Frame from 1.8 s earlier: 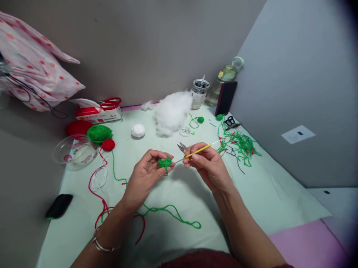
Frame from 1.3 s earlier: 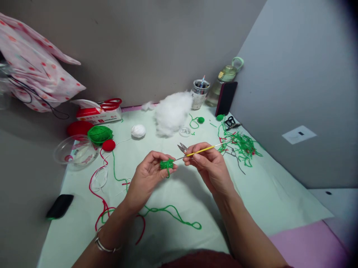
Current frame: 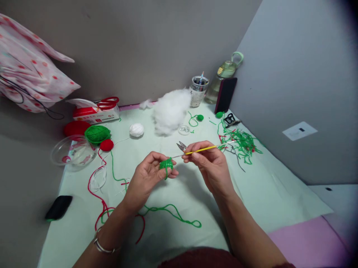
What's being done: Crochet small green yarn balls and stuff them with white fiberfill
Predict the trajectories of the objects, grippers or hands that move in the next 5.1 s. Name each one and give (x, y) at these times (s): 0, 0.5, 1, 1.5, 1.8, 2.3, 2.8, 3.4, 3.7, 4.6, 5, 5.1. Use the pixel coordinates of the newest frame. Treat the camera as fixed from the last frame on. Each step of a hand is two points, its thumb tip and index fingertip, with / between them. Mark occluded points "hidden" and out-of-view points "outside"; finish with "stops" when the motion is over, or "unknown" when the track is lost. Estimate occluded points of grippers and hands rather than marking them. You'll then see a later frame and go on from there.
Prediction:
small green crochet piece: (166, 165) (171, 169) (181, 162) (173, 169) (167, 175) (176, 163) (176, 162) (170, 168) (175, 171) (171, 169) stops
yellow-handled crochet hook: (201, 150) (196, 161) (200, 159) (190, 164) (187, 171) (195, 160) (196, 163) (190, 170) (195, 165) (204, 166) (203, 158) (202, 158)
left hand: (171, 166)/(167, 163) (181, 176)/(170, 160) (166, 161)/(177, 173) (124, 157)/(122, 188) (40, 160)/(100, 138) (162, 163)/(167, 154) (167, 163)/(156, 136) (174, 172)/(152, 140) (178, 175)/(163, 140) (173, 175)/(152, 133) (174, 175)/(156, 132) (174, 175)/(155, 132)
right hand: (191, 153)/(193, 151) (178, 161)/(174, 159) (184, 157)/(183, 153) (174, 164)/(175, 164) (168, 171)/(168, 171) (180, 154)/(178, 153) (180, 156)/(178, 154) (173, 163)/(171, 158) (179, 160)/(174, 155) (184, 162)/(179, 159) (190, 158)/(185, 156) (189, 158)/(184, 156)

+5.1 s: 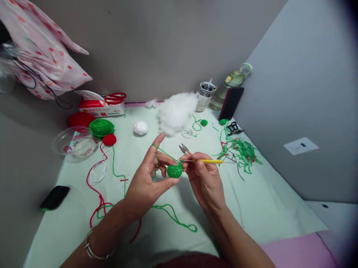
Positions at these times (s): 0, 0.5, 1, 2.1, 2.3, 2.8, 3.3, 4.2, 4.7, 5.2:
small green crochet piece: (175, 170) (175, 172) (174, 172) (174, 174) (178, 172) (177, 171) (182, 174) (174, 166) (179, 174) (178, 175)
yellow-handled crochet hook: (209, 162) (214, 162) (219, 159) (219, 167) (201, 195) (225, 175) (220, 178) (231, 163) (214, 160) (220, 159)
left hand: (178, 176)/(163, 131) (179, 179)/(168, 134) (173, 177)/(174, 136) (177, 178)/(172, 139) (184, 175)/(168, 140) (183, 176)/(164, 138) (186, 178)/(173, 144) (178, 170)/(180, 150) (184, 182)/(178, 146) (183, 181)/(180, 149)
right hand: (196, 161)/(190, 158) (201, 161)/(193, 162) (202, 162)/(193, 164) (197, 168)/(188, 169) (188, 175)/(178, 171) (200, 169)/(195, 165) (193, 172)/(189, 167) (210, 161)/(203, 159) (198, 162)/(191, 161) (203, 163)/(195, 166)

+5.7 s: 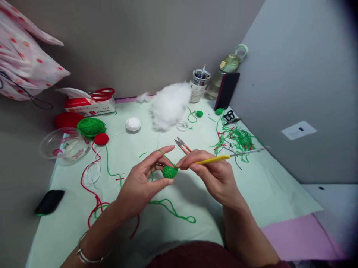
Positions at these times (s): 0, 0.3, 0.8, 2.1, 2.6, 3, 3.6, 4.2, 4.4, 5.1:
small green crochet piece: (169, 172) (170, 165) (166, 168) (169, 172) (169, 172) (165, 171) (166, 169) (165, 169) (162, 171) (169, 172)
yellow-handled crochet hook: (211, 160) (208, 192) (216, 173) (205, 157) (205, 160) (206, 151) (209, 183) (214, 169) (214, 154) (206, 159)
left hand: (175, 177)/(174, 147) (178, 171)/(165, 141) (173, 178)/(164, 138) (174, 181)/(175, 146) (176, 180)/(172, 144) (171, 177)/(173, 149) (175, 173)/(171, 149) (170, 175)/(168, 143) (164, 172)/(171, 146) (177, 182)/(171, 146)
right hand: (188, 165)/(179, 168) (182, 171)/(171, 170) (189, 167)/(181, 163) (186, 160)/(179, 159) (184, 162)/(177, 161) (190, 157)/(182, 161) (181, 173)/(171, 173) (192, 166)/(185, 163) (198, 156)/(190, 157) (187, 160)/(179, 159)

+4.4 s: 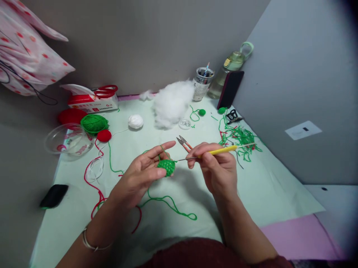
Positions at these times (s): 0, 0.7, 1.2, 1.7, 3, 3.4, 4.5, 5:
yellow-handled crochet hook: (219, 151) (211, 156) (217, 152) (221, 151) (211, 149) (209, 158) (216, 152) (208, 150)
left hand: (169, 168)/(175, 143) (181, 179)/(175, 143) (173, 167)/(174, 150) (174, 165)/(174, 156) (178, 173)/(173, 142) (173, 174)/(176, 145) (174, 173)/(173, 142) (170, 162)/(177, 146)
right hand: (203, 153)/(195, 154) (191, 157)/(183, 155) (199, 150)/(192, 150) (201, 151)/(194, 152) (195, 153)/(186, 157) (187, 162)/(179, 166) (199, 154)/(192, 155) (195, 153)/(188, 155)

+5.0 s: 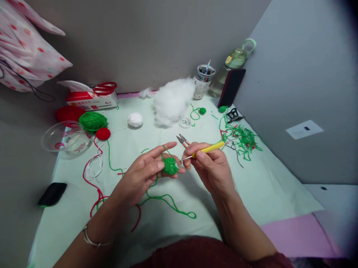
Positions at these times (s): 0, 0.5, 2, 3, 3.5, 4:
yellow-handled crochet hook: (209, 149) (210, 147) (204, 154) (203, 153) (189, 188) hidden
left hand: (169, 161)/(177, 144) (170, 166)/(178, 145) (172, 172)/(178, 150) (170, 172)/(173, 162) (171, 164)/(170, 143) (175, 162)/(175, 141)
right hand: (196, 152)/(188, 153) (195, 151)/(187, 156) (183, 161)/(175, 168) (184, 158)/(176, 165) (173, 169)/(166, 168) unknown

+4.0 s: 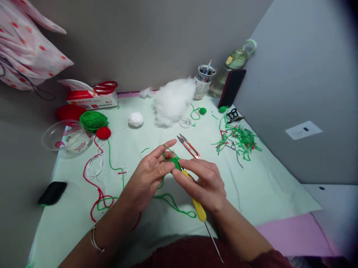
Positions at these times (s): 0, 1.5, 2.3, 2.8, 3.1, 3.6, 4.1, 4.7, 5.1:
yellow-handled crochet hook: hidden (209, 152) (213, 147) (213, 160) (193, 193) (217, 161) (213, 145) (217, 152) (220, 149)
left hand: (176, 161)/(176, 141) (172, 160)/(179, 144) (179, 165)/(175, 140) (179, 163)/(174, 140) (177, 157)/(171, 139) (173, 158)/(175, 139) (174, 157)/(180, 144) (173, 153)/(180, 152) (171, 152)/(177, 152)

